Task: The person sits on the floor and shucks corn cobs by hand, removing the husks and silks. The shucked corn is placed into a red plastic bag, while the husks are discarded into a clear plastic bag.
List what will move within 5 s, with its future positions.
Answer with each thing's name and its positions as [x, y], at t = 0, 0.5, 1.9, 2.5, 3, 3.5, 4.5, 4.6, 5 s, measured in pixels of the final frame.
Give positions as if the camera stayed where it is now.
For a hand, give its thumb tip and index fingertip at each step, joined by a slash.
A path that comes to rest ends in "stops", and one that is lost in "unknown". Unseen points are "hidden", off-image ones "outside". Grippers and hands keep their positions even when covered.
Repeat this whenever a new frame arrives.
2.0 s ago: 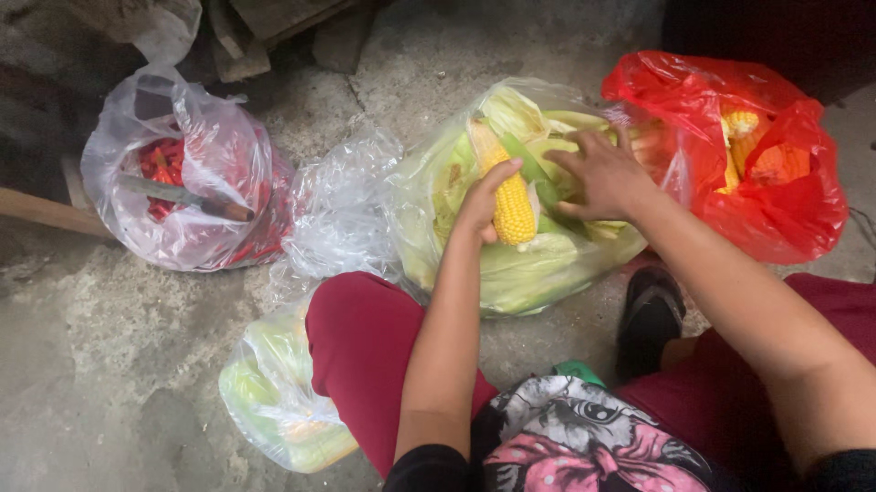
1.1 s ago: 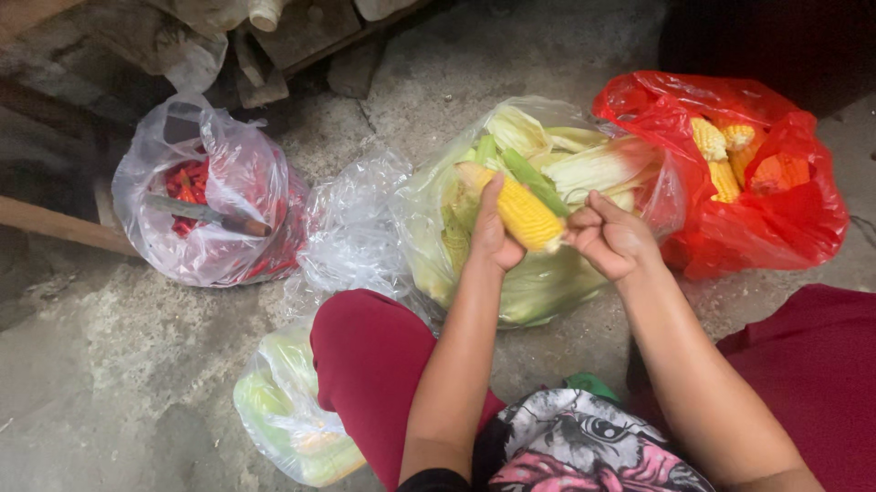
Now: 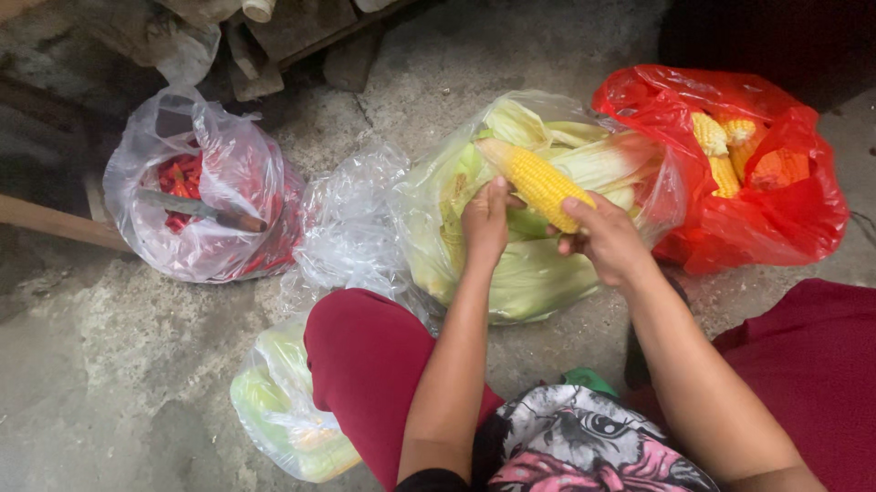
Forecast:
large shucked yellow corn cob: [539, 183] [570, 170] [510, 209] [549, 183] [572, 197] [583, 189] [565, 175] [569, 168] [609, 141]
left hand: [501, 180]/[517, 183] [533, 217]/[497, 203] [499, 181]/[482, 149] [515, 185]/[514, 186] [506, 181]/[504, 175] [512, 198]/[474, 159] [508, 172]/[491, 160] [545, 182]/[551, 187] [565, 191]/[558, 201]
right hand: [569, 202]/[554, 198] [592, 192]/[590, 176] [580, 200]/[543, 221] [592, 196]/[588, 181] [622, 194]/[604, 205] [632, 190]/[609, 199] [621, 178]/[590, 191] [625, 177]/[595, 189] [663, 159]/[611, 172]

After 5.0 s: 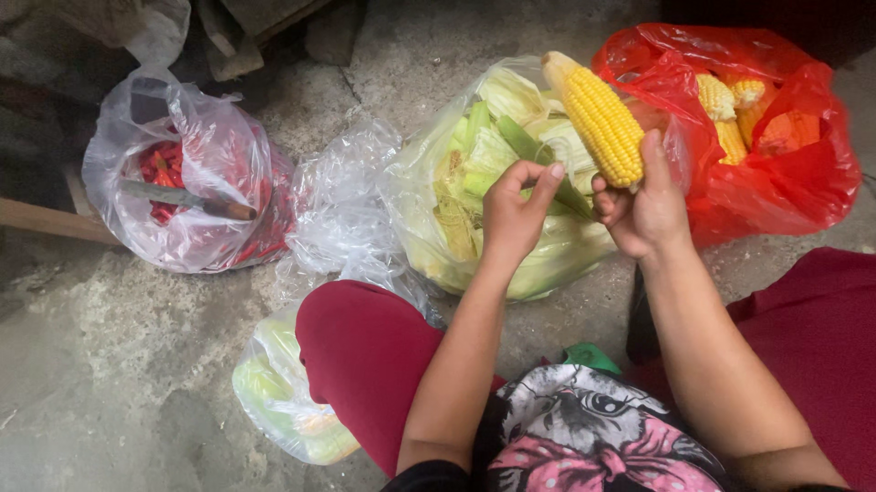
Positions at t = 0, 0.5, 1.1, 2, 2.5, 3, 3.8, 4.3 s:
large shucked yellow corn cob: [600, 120] [573, 126] [631, 107] [748, 129] [744, 161] stops
large clear plastic bag of husks: [523, 182] [523, 182] [523, 182] [523, 182] [523, 182] [528, 180] [507, 176] [500, 182]
left hand: [558, 170]/[551, 181] [565, 173]/[562, 171] [537, 170]/[523, 187] [502, 205]/[487, 174] [509, 202]/[499, 211] [458, 202]/[415, 173] [467, 182]/[417, 151] [596, 218]/[586, 169]
right hand: [660, 134]/[606, 149] [636, 143]/[587, 158] [682, 126]/[617, 134] [699, 157]/[724, 137] [651, 142]/[670, 124] [683, 138]/[703, 139] [556, 166]/[556, 177] [588, 204]/[564, 214]

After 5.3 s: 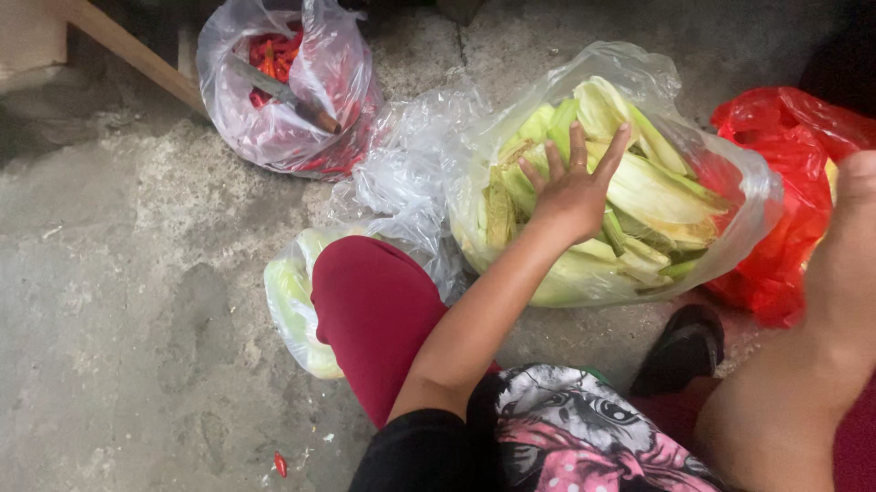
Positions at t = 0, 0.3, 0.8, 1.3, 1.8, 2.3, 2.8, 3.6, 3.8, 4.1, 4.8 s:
small clear bag of unshucked corn: [301, 301] [301, 301] [301, 301] [301, 301] [325, 298] [324, 321] [331, 343] stops
small corn cob: hidden hidden hidden hidden hidden hidden hidden [620, 199] [611, 222] [617, 202] [598, 238]
long green-husked corn cob: hidden hidden hidden hidden hidden hidden [358, 297] [623, 101] hidden hidden hidden
green-husked corn cob: hidden hidden hidden hidden hidden hidden hidden [562, 143] [572, 161] [580, 171] [573, 182]
clear plastic corn wrapper: hidden hidden hidden hidden hidden hidden [361, 287] [602, 154] [597, 184] [597, 182] [593, 207]
left hand: [582, 204]/[617, 131] [575, 124]/[613, 116] [392, 252]/[404, 247] [358, 241]/[354, 240] [331, 251]/[315, 253] [372, 290]/[347, 277] [381, 311]/[335, 297] [594, 163]/[567, 83] [601, 168]/[579, 100] [613, 160]/[595, 100] [587, 180]/[569, 133]
right hand: [841, 172]/[868, 153] [583, 214]/[614, 138] [657, 188]/[669, 150] [636, 210]/[646, 177] [637, 222]/[644, 185] [651, 209]/[655, 173] [678, 193]/[690, 163] [639, 213]/[705, 106] [596, 230]/[625, 108] [607, 200]/[633, 118] [618, 181]/[653, 185]

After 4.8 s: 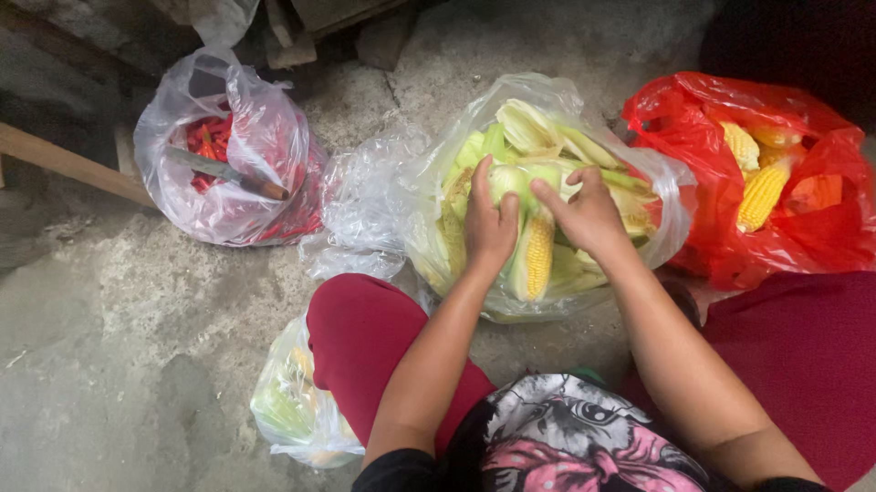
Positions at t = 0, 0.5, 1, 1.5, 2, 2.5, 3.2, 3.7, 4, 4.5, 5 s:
small corn cob: [535, 246] [525, 251] [534, 229] [538, 219] hidden hidden hidden hidden hidden hidden [547, 261]
long green-husked corn cob: hidden hidden [503, 185] [488, 185] [495, 178] [500, 172] [522, 190] [583, 173] [587, 154] [568, 149] [568, 149]
green-husked corn cob: [505, 198] [506, 197] [467, 220] [452, 208] [482, 238] [507, 264] [514, 246] stops
clear plastic corn wrapper: [524, 219] [519, 217] [498, 209] [494, 201] [538, 216] [483, 160] [502, 176] [377, 132] [365, 197] [378, 189] [378, 189]
left hand: [511, 197]/[485, 159] [535, 184]/[485, 148] [468, 157]/[437, 148] [457, 147]/[427, 136] [542, 183]/[520, 181] [448, 144]/[454, 169] [500, 164]/[495, 182] [301, 152]/[303, 135] [296, 163]/[281, 198] [533, 278]/[547, 255] [536, 280]/[530, 233]
right hand: [540, 191]/[574, 187] [530, 222]/[542, 215] [547, 209]/[532, 194] [543, 221]/[537, 192] [552, 210]/[560, 195] [494, 265]/[505, 213] [514, 228]/[545, 194] [633, 169]/[618, 161] [632, 163]/[623, 157] [567, 248]/[570, 224] [563, 276]/[562, 245]

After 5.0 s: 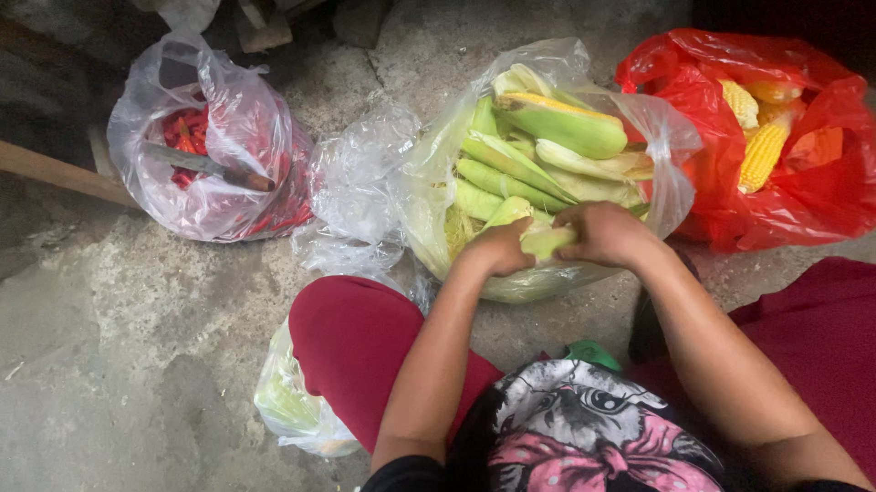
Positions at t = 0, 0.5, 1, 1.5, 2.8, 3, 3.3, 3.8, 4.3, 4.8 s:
small corn cob: [545, 242] [534, 177] [532, 177] [517, 170] [457, 153] [479, 148] [504, 167] [522, 183] [497, 170] [525, 181]
pale corn husk: hidden hidden hidden [559, 168] [553, 195] [565, 198] stops
left hand: [534, 263]/[526, 213] [554, 202]/[526, 146] [555, 198]/[527, 147] [547, 181]/[502, 159] [454, 146]/[445, 140] [470, 147]/[447, 129] [480, 150]/[493, 134] [527, 173]/[518, 151] [487, 153]/[492, 147] [539, 178]/[520, 151]
right hand: [563, 256]/[560, 224] [612, 132]/[590, 147] [555, 170]/[550, 163] [555, 147]/[545, 152] [590, 168]/[597, 160] [587, 159]/[598, 137] [575, 165]/[588, 128] [561, 161]/[562, 159] [595, 154]/[605, 118] [560, 160]/[558, 161]

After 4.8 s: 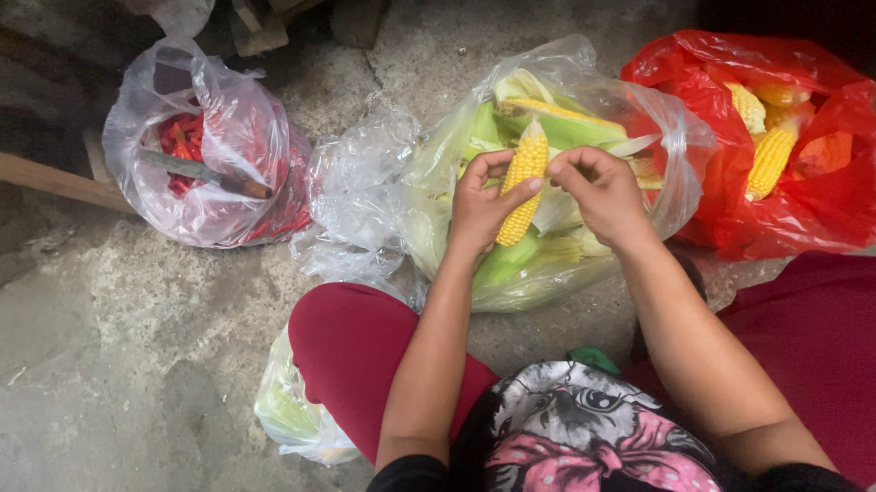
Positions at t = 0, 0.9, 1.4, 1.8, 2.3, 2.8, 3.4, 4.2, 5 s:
left hand: [535, 182]/[516, 155] [542, 198]/[525, 159] [532, 182]/[516, 153] [521, 175]/[523, 158] [499, 165]/[507, 149] [518, 177]/[517, 154] [532, 184]/[522, 156] [523, 182]/[512, 153] [518, 172]/[504, 146]
right hand: [556, 163]/[554, 165] [566, 158]/[567, 160] [564, 163]/[576, 131] [558, 163]/[562, 161] [570, 167]/[576, 136] [562, 159]/[566, 136] [572, 158]/[584, 155] [557, 162]/[560, 150] [557, 172]/[556, 169]

